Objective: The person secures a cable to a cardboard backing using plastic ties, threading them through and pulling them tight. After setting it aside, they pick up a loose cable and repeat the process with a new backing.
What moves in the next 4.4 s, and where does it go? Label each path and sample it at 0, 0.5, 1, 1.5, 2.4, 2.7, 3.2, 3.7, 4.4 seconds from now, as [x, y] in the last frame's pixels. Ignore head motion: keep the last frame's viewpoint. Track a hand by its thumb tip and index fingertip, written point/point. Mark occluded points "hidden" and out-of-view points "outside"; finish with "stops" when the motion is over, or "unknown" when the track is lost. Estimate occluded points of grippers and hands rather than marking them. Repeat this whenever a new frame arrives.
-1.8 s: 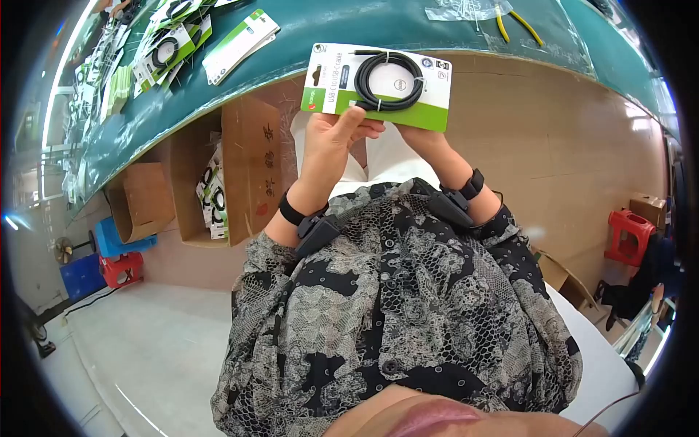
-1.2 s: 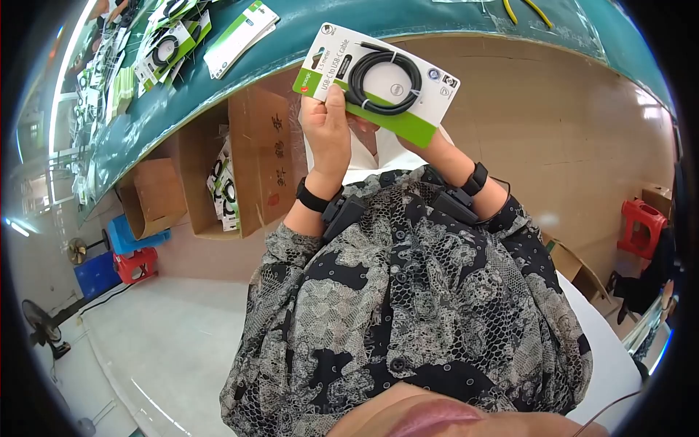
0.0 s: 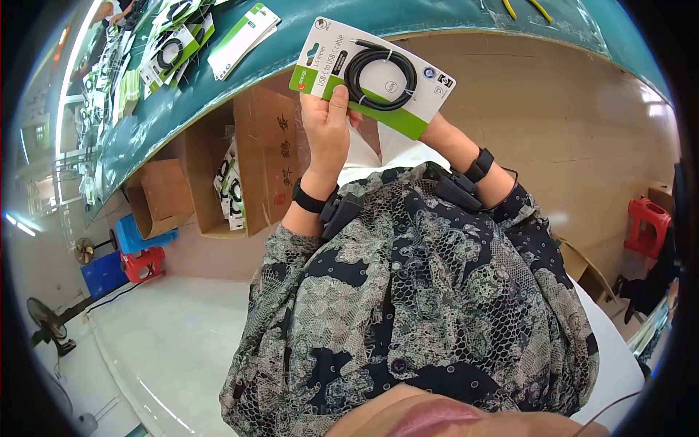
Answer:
green and white backing card with coiled black cable: [372, 78] [375, 79] [389, 78] [387, 90] [366, 83] [366, 84] [375, 79] [368, 71] [378, 71]
left hand: [342, 85]/[334, 76] [342, 89]/[331, 73] [363, 97]/[360, 79] [356, 94]/[351, 79] [372, 105]/[346, 83] [370, 112]/[337, 81] [364, 103]/[347, 80] [369, 110]/[361, 92] [377, 100]/[370, 82]
right hand: [370, 103]/[365, 75] [374, 112]/[369, 82] [374, 109]/[369, 88] [392, 101]/[377, 80] [390, 91]/[391, 77] [388, 94]/[391, 86] [398, 78]/[396, 70] [386, 93]/[386, 66] outside

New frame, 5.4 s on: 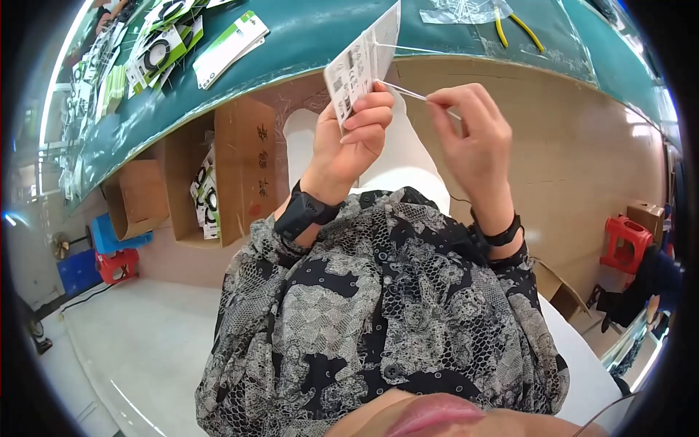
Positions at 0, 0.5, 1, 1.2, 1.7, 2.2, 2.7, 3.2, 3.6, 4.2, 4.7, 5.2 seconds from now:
green and white backing card with coiled black cable: [362, 66] [359, 66] [355, 67] [357, 66] [362, 69] [366, 67] [342, 52] [439, 176] [424, 149] [430, 168] [436, 197] [434, 213]
white plastic zip tie: [424, 98] [397, 100] [391, 98] [387, 98] [374, 110] [380, 101] [376, 98] [380, 94] [384, 91] [388, 86] [399, 102] hidden
left hand: [352, 83]/[373, 84] [354, 91]/[375, 88] [349, 92]/[373, 87] [349, 92]/[373, 87] [347, 94]/[373, 88] [354, 90]/[361, 79] [356, 95]/[341, 82] [382, 140]/[369, 126] [377, 145]/[351, 125] [386, 161]/[353, 137] [392, 179]/[365, 160] [389, 179]/[365, 175]
right hand: [439, 104]/[437, 98] [403, 111]/[399, 103] [397, 108]/[393, 102] [397, 110]/[391, 101] [388, 113]/[383, 105] [412, 100]/[410, 79] [400, 112]/[388, 112] [460, 157]/[432, 125] [408, 140]/[405, 108] [428, 153]/[408, 135] [435, 159]/[414, 142] [434, 155]/[416, 141]

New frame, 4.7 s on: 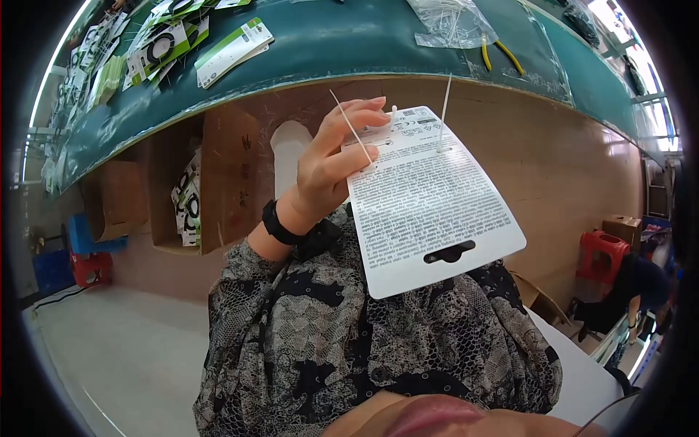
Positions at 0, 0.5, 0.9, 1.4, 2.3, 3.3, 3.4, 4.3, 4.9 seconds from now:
green and white backing card with coiled black cable: [428, 197] [425, 212] [431, 219] [433, 218] [360, 69] [349, 124] [346, 125] [336, 111] [331, 105]
white plastic zip tie: [393, 114] hidden hidden hidden [387, 125] [361, 146] [360, 148] [358, 141] [355, 138]
left hand: [394, 175]/[375, 152] [391, 173]/[374, 165] [381, 174]/[375, 168] [379, 173]/[375, 165] [359, 107]/[343, 87] [356, 148]/[345, 137] [358, 149]/[346, 139] [346, 135]/[328, 123] [341, 132]/[324, 124]
right hand: [424, 166]/[405, 151] [422, 164]/[405, 151] [418, 160]/[403, 147] [414, 154]/[401, 143] [433, 136]/[427, 129] [365, 145]/[368, 141] [364, 148]/[366, 143] [367, 139]/[369, 137] [367, 141]/[368, 143]

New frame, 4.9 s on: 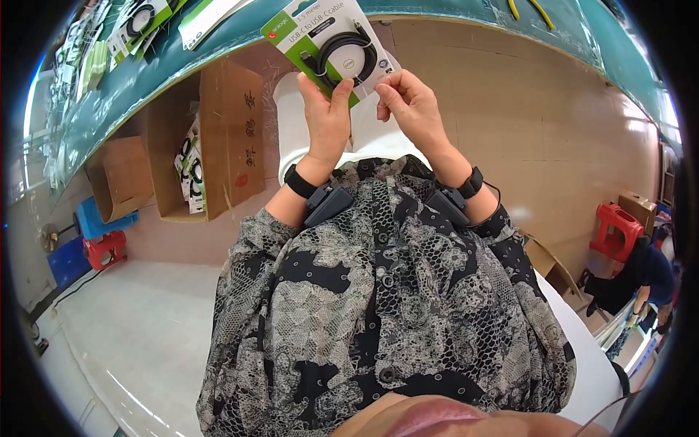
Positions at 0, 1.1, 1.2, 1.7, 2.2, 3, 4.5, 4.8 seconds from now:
green and white backing card with coiled black cable: [333, 49] [331, 47] [330, 44] [341, 52] [348, 50] [378, 56] [338, 66] [356, 115]
white plastic zip tie: [364, 85] [364, 88] [367, 92] [367, 99] [365, 85] hidden [349, 94] [362, 126]
left hand: [347, 79]/[326, 71] [348, 80]/[323, 70] [348, 83]/[323, 72] [352, 88]/[327, 74] [351, 88]/[327, 76] [354, 93]/[344, 75] [347, 97]/[344, 82] [358, 130]/[364, 118]
right hand: [378, 88]/[379, 91] [378, 97]/[377, 93] [379, 107]/[377, 103] [374, 113]/[374, 113] [379, 89]/[380, 84] [377, 93]/[374, 85] [363, 90]/[361, 85] [365, 121]/[366, 119]

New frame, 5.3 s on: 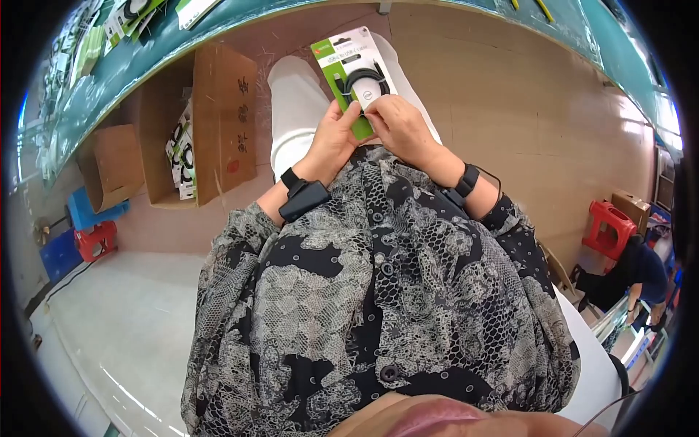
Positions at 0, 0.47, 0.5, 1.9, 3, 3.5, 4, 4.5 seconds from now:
green and white backing card with coiled black cable: [358, 81] [340, 47] [340, 46] [333, 39] [345, 53] [344, 52] [341, 49] [353, 54]
white plastic zip tie: [364, 113] [371, 85] [371, 83] [358, 79] [369, 93] [370, 91] [362, 90] [372, 100]
left hand: [355, 100]/[366, 95] [344, 78]/[341, 60] [343, 78]/[340, 60] [345, 83]/[336, 61] [339, 83]/[347, 65] [340, 82]/[344, 63] [336, 85]/[339, 62] [343, 92]/[345, 69]
right hand: [372, 114]/[375, 111] [385, 92]/[387, 85] [384, 91]/[387, 83] [372, 86]/[373, 81] [369, 79]/[366, 64] [376, 90]/[378, 64] [373, 94]/[365, 79] [375, 91]/[371, 65]

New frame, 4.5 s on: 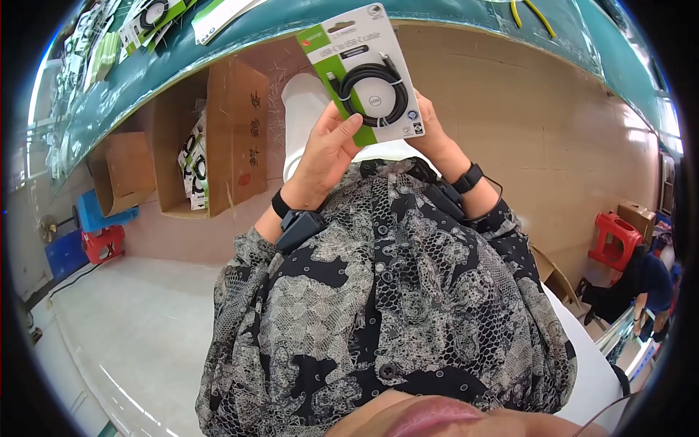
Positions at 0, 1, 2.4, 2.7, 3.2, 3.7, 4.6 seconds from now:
green and white backing card with coiled black cable: [365, 76] [360, 91] [363, 74] [357, 47] [351, 29] [367, 61] [333, 39]
white plastic zip tie: [382, 121] [381, 125] [380, 110] [371, 82] [366, 67] [365, 96] [346, 77]
left hand: [355, 114]/[357, 92] [361, 130]/[357, 96] [355, 108]/[354, 88] [344, 84]/[344, 69] [345, 63]/[341, 51] [356, 77]/[346, 71] [324, 62]/[325, 54]
right hand: [385, 112]/[382, 88] [400, 110]/[394, 99] [398, 46]/[398, 30] [377, 63]/[373, 56] [377, 46]/[370, 41] [365, 44]/[351, 38] [410, 18]/[406, 15]

